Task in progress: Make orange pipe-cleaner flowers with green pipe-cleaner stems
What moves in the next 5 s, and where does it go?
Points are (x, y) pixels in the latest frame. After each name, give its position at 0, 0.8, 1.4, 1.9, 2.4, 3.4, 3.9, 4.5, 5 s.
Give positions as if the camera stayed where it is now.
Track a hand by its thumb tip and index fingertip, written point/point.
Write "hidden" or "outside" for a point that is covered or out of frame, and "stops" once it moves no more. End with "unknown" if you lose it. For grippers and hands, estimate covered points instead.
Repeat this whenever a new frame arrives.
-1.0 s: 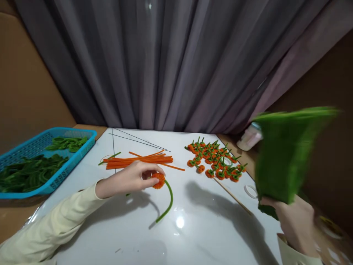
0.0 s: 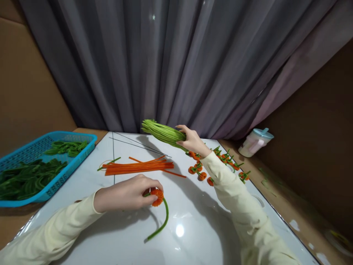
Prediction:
bundle of green pipe cleaners: (167, 135) (142, 146) stops
orange pipe-cleaner flower with long green stem: (157, 197) (166, 193) (173, 187) (170, 185) (169, 184) (171, 183) (170, 186) stops
left hand: (157, 196)/(162, 200) (168, 193)/(165, 189) (176, 186)/(169, 185) (176, 183)/(172, 184) (172, 182)/(172, 184) (167, 172)/(171, 178) (174, 179)/(174, 187) (172, 177)/(168, 189) (172, 182)/(165, 188)
right hand: (177, 143)/(175, 128) (168, 194)/(168, 194) (174, 186)/(176, 187) (174, 184)/(177, 186) (175, 182)/(175, 187) (178, 180)/(176, 184) (177, 180)/(176, 183) (176, 183)/(177, 193) (177, 184)/(179, 193)

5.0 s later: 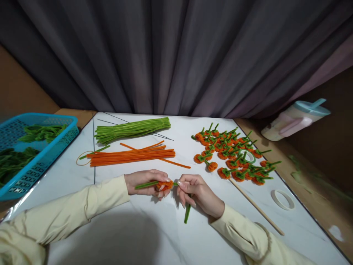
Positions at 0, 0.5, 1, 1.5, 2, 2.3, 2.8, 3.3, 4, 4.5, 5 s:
orange pipe-cleaner flower with long green stem: (164, 185) (164, 184) (171, 182) (170, 186) (171, 186) (174, 182) (175, 179) (171, 173) (170, 172) (169, 174) (175, 176)
left hand: (170, 180)/(161, 185) (170, 177)/(163, 185) (169, 169)/(173, 187) (170, 176)/(173, 192) (170, 179)/(172, 189) (172, 176)/(175, 187) (176, 180)/(174, 188) (173, 172)/(169, 185) (173, 173)/(171, 183) (171, 173)/(167, 181) (180, 186)/(180, 184)
right hand: (177, 182)/(180, 193) (179, 182)/(182, 193) (177, 181)/(177, 179) (175, 184)/(176, 185) (169, 186)/(176, 187) (174, 183)/(179, 184) (176, 180)/(179, 180) (177, 181)/(176, 181) (176, 181)/(176, 184) (176, 186)/(175, 184) (194, 173)/(175, 172)

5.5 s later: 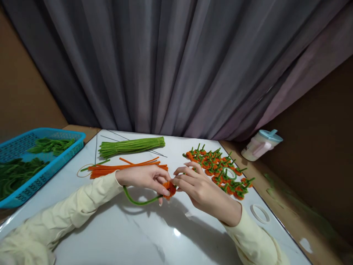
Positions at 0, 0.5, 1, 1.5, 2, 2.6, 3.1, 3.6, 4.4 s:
orange pipe-cleaner flower with long green stem: (169, 189) (169, 199) (168, 200) (168, 194) (172, 190) (173, 184) (174, 188) (172, 203) (174, 195)
left hand: (171, 196)/(173, 191) (171, 206)/(170, 202) (171, 205)/(170, 201) (166, 175)/(167, 179) (176, 203)/(178, 193) (176, 192)/(180, 182) (175, 195)/(181, 190) (179, 202)/(179, 203) (175, 188)/(184, 191)
right hand: (184, 182)/(172, 187) (181, 190)/(175, 199) (183, 192)/(179, 201) (182, 189)/(179, 200) (187, 188)/(179, 196) (191, 181)/(180, 185) (196, 181)/(184, 188) (191, 189)/(180, 197) (196, 182)/(185, 189)

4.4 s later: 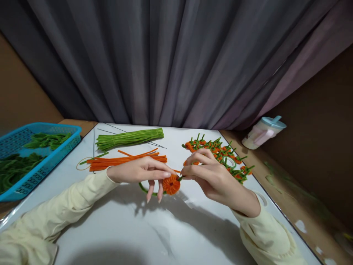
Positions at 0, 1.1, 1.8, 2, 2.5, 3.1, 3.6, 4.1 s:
orange pipe-cleaner flower with long green stem: (171, 184) (173, 163) (171, 165) (171, 168) (169, 175) (172, 177) (170, 179) (169, 182)
left hand: (171, 178)/(182, 180) (167, 167)/(166, 173) (167, 162)/(169, 173) (172, 169)/(174, 170) (168, 167)/(175, 166) (174, 184)/(179, 176) (173, 187)/(181, 174) (171, 187)/(182, 178)
right hand: (193, 171)/(182, 178) (181, 178)/(185, 185) (182, 181)/(182, 188) (180, 183)/(180, 191) (174, 190)/(171, 195) (175, 182)/(170, 184) (185, 176)/(168, 176) (187, 179)/(168, 176)

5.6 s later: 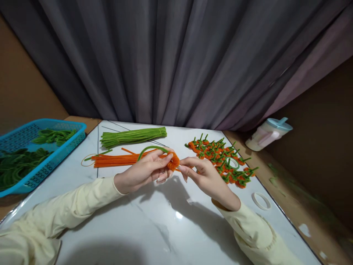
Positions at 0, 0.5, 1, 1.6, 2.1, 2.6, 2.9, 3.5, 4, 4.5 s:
orange pipe-cleaner flower with long green stem: (172, 161) (173, 158) (168, 170) (166, 175) (165, 174) (165, 176) stops
left hand: (174, 155)/(173, 160) (172, 152)/(175, 161) (176, 164)/(178, 175) (171, 168)/(169, 177) (166, 178)/(171, 167) (166, 178)/(175, 168) (164, 177)/(174, 169) (167, 179)/(174, 169) (166, 179)/(174, 171) (168, 173)/(173, 169)
right hand: (178, 165)/(176, 171) (183, 164)/(180, 170) (176, 171)/(177, 174) (174, 176)/(175, 179) (173, 180)/(169, 178) (172, 180)/(169, 178) (169, 184)/(165, 181) (176, 184)/(169, 182) (170, 185)/(165, 184) (170, 180)/(168, 171)

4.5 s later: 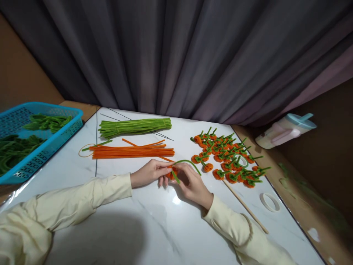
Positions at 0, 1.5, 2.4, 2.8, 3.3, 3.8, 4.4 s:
orange pipe-cleaner flower with long green stem: (172, 173) (175, 170) (174, 170) (174, 171) (172, 176) (170, 180) (175, 174)
left hand: (174, 170)/(178, 165) (173, 169)/(175, 171) (174, 169)/(174, 173) (175, 166)/(176, 168) (175, 164)/(176, 179) (176, 169)/(171, 175) (164, 171)/(179, 163)
right hand: (176, 177)/(174, 168) (179, 170)/(176, 167) (178, 173)/(172, 166) (179, 172)/(172, 168) (177, 178)/(171, 171) (176, 185)/(168, 177) (174, 174)/(176, 175)

